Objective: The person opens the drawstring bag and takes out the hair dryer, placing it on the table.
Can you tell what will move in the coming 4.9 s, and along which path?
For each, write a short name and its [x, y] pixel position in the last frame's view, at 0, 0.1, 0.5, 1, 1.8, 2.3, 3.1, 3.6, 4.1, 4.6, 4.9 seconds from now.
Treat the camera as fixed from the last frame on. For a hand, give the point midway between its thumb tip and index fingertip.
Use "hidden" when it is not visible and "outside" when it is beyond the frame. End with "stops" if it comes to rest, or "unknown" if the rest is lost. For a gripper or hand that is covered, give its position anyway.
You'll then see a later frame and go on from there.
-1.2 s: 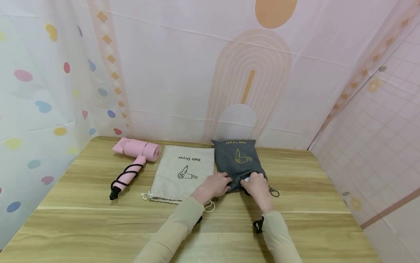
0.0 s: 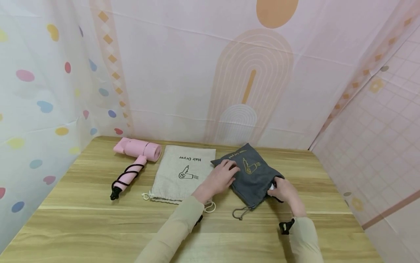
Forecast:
dark gray drawstring bag: [249, 174] [250, 176] [251, 177] [253, 178] [253, 178] [252, 179] [253, 180] [251, 181] [250, 184] [250, 188] [249, 189]
white hair dryer: [272, 186] [273, 187] [274, 187] [278, 187] [280, 187] [284, 188] stops
left hand: [228, 173] [229, 173] [229, 173] [229, 175] [211, 175] [208, 177] [210, 178] [206, 181] [213, 183] [221, 169] [226, 163]
right hand: [260, 186] [261, 186] [262, 186] [265, 184] [267, 184] [271, 185] stops

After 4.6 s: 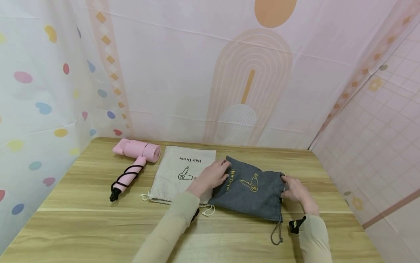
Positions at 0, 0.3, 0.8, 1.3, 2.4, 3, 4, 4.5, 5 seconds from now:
left hand: [221, 169] [225, 163] [225, 164] [222, 164] [218, 167] [216, 167] [217, 171] [226, 189] [225, 201]
right hand: [271, 185] [271, 184] [271, 183] [270, 184] [273, 187] [280, 192] [285, 193] stops

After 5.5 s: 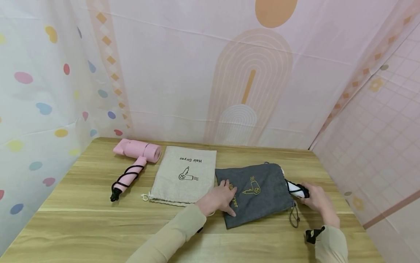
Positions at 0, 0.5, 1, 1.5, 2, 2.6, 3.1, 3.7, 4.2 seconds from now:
dark gray drawstring bag: [254, 194] [254, 192] [254, 190] [254, 188] [250, 184] [249, 185] [252, 188] stops
white hair dryer: [294, 188] [292, 183] [292, 182] [293, 181] [299, 181] [310, 178] [321, 173] [310, 171] [300, 164]
left hand: [226, 201] [225, 198] [233, 203] [231, 203] [226, 195] [232, 197] [232, 194] [232, 189] [237, 199]
right hand: [289, 193] [295, 193] [296, 193] [298, 194] [305, 196] [317, 193] [323, 194] [314, 192] [301, 187]

